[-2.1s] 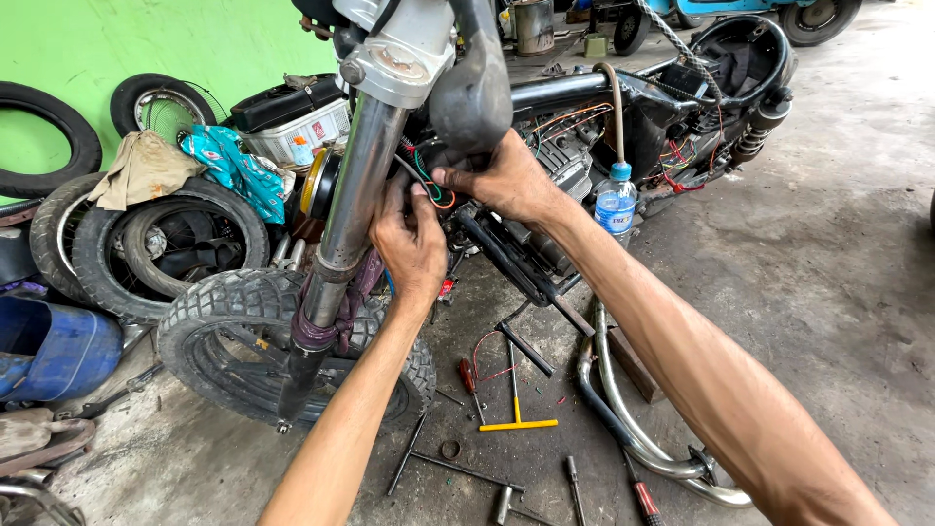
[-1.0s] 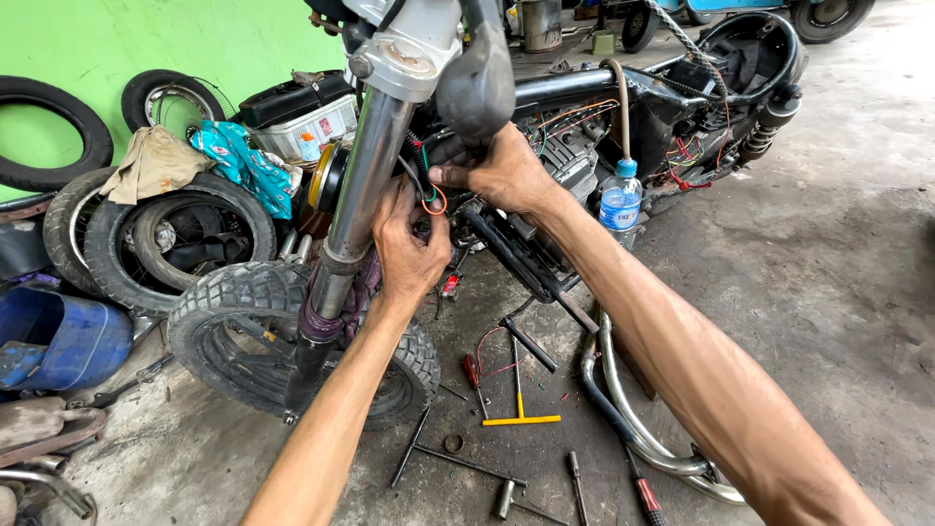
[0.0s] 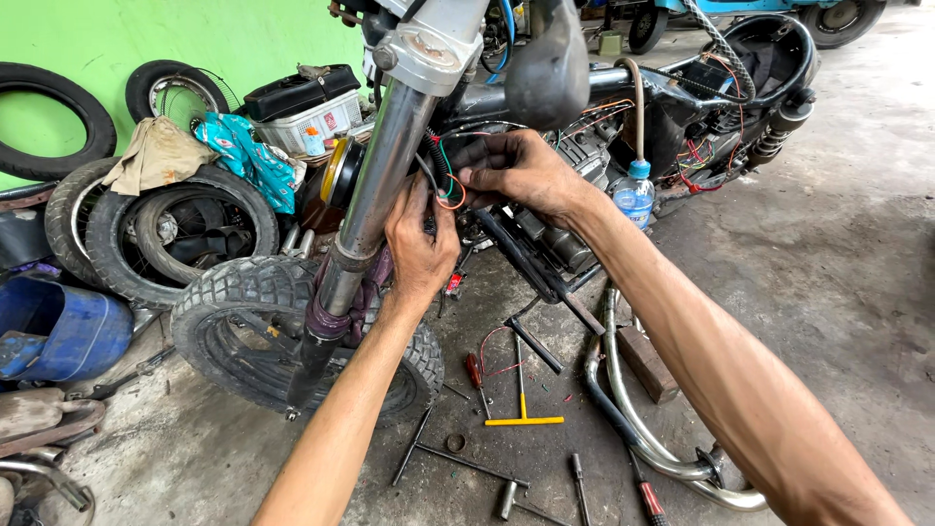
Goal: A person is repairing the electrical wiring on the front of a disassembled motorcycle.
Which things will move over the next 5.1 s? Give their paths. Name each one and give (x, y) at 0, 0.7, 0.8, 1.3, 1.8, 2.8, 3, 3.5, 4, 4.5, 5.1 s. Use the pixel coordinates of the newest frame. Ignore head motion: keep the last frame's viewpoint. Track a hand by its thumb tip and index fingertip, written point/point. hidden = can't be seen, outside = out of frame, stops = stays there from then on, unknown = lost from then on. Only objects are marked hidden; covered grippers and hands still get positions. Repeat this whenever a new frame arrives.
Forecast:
bundle of coloured electrical wires: (446, 183) (443, 181) (442, 180) (443, 177) (456, 165) (449, 173) stops
left hand: (440, 191)/(433, 160) (438, 188)/(431, 162) (437, 186)/(429, 160) (444, 174)/(440, 170) (445, 158)/(442, 166) (440, 170)/(439, 167) (428, 172)/(432, 169) (436, 182)/(424, 164) (434, 176)/(429, 169) (432, 184)/(426, 167) (439, 184)/(429, 166)
right hand: (455, 182)/(450, 167) (448, 184)/(447, 162) (451, 183)/(450, 164) (460, 183)/(451, 171) (472, 160)/(465, 140) (435, 153)/(436, 139) (436, 162)/(436, 146) (463, 181)/(454, 163) (452, 187)/(456, 183) (458, 192)/(459, 182) (464, 190)/(450, 160)

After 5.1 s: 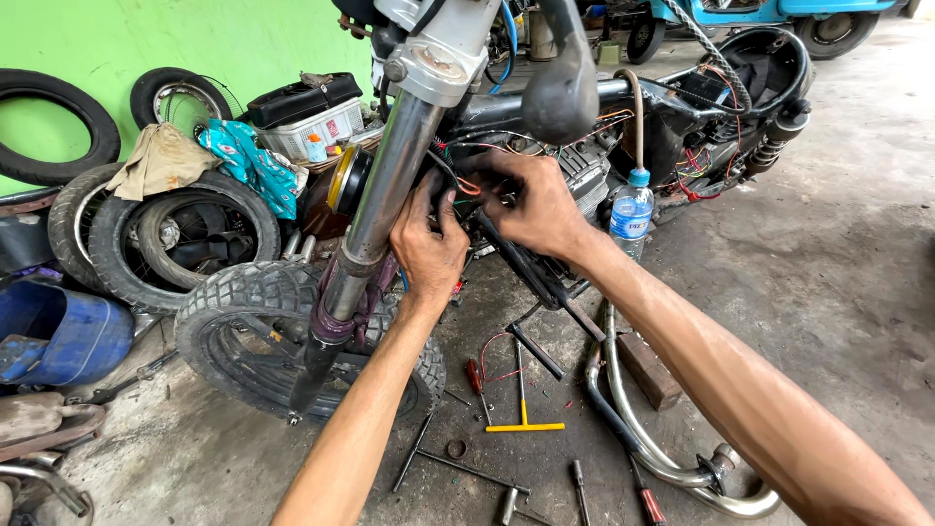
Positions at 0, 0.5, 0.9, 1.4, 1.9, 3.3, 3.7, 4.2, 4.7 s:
left hand: (448, 188)/(439, 170) (449, 190)/(447, 182) (461, 200)/(448, 180) (458, 195)/(448, 179) (461, 201)/(450, 180) (454, 196)/(448, 173) (456, 197)/(445, 174) (452, 197)/(446, 179) (463, 206)/(442, 179)
right hand: (473, 194)/(459, 165) (451, 186)/(457, 179) (455, 182)/(455, 159) (453, 185)/(455, 166) (453, 181)/(453, 164) (469, 191)/(466, 185) (470, 188)/(461, 178) (448, 188)/(455, 168) (449, 188)/(449, 171)

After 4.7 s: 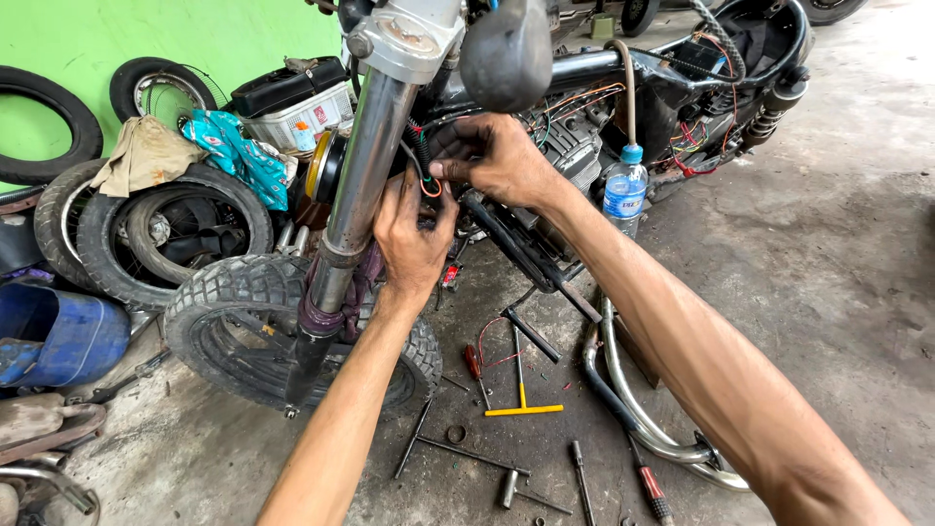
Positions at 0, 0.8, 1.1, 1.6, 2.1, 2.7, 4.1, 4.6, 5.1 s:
left hand: (445, 190)/(420, 162) (425, 180)/(416, 159) (430, 192)/(407, 165) (416, 178)/(411, 160) (419, 180)/(422, 171) (428, 178)/(417, 162) (426, 198)/(410, 159) stops

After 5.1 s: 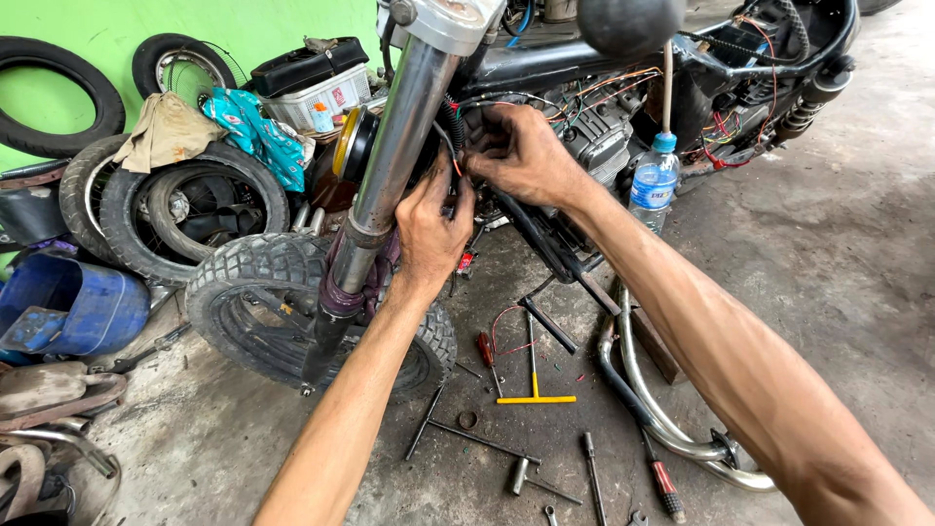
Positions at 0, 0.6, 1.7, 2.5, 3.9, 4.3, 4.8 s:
right hand: (459, 161)/(460, 141) (460, 183)/(460, 141) (468, 162)/(466, 148) (462, 158)/(461, 141) (470, 169)/(474, 171) (471, 172)/(481, 165) (467, 172)/(472, 171)

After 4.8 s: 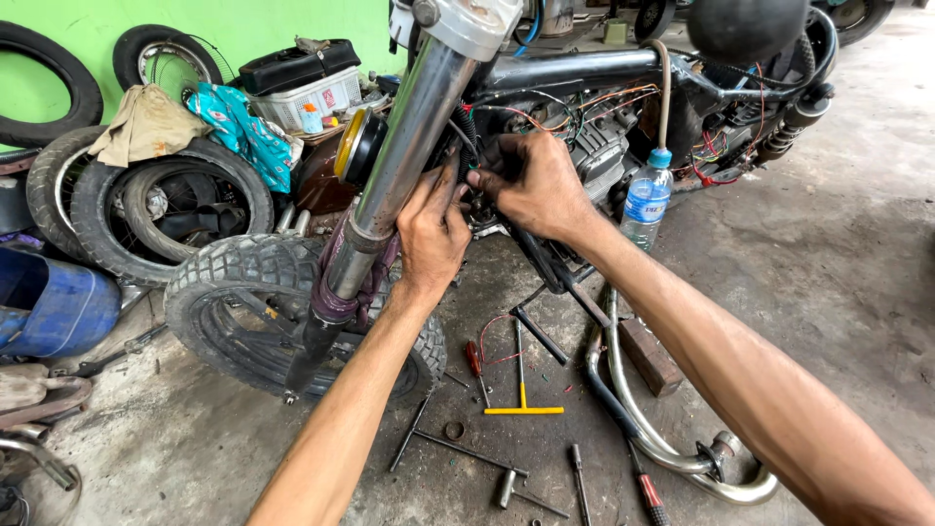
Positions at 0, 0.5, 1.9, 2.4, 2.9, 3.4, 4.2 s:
right hand: (476, 178)/(481, 177) (473, 182)/(489, 177) (478, 174)/(486, 166) (482, 185)/(492, 172) (480, 167)/(485, 167) (483, 170)/(486, 165) (487, 162)/(489, 153)

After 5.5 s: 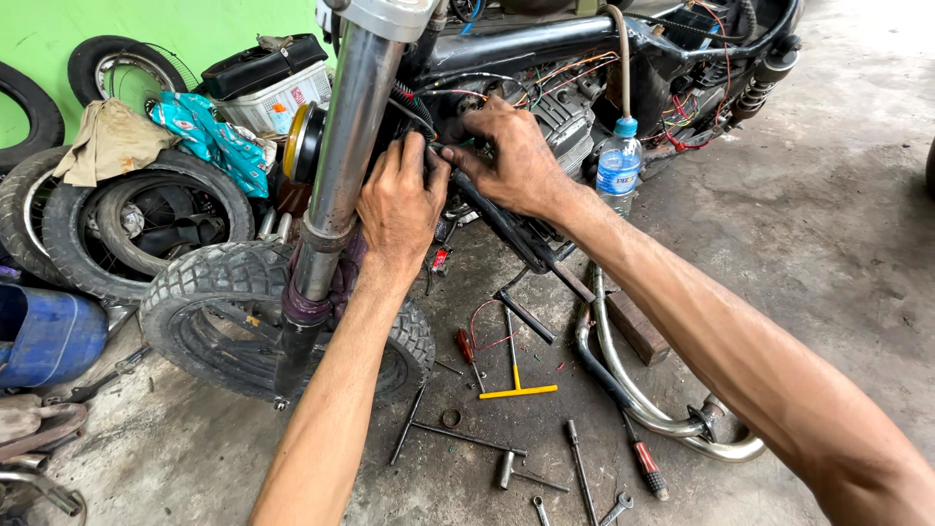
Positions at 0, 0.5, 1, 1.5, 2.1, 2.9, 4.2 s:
left hand: (431, 153)/(419, 155) (428, 152)/(420, 128) (434, 148)/(420, 135) (431, 148)/(419, 137) (428, 151)/(418, 140) (417, 260)/(413, 247) (277, 162)/(289, 162)
right hand: (442, 148)/(445, 139) (446, 145)/(452, 138) (442, 142)/(446, 135) (444, 142)/(446, 130) (431, 135)/(442, 130) (437, 192)/(438, 191) (399, 189)/(394, 182)

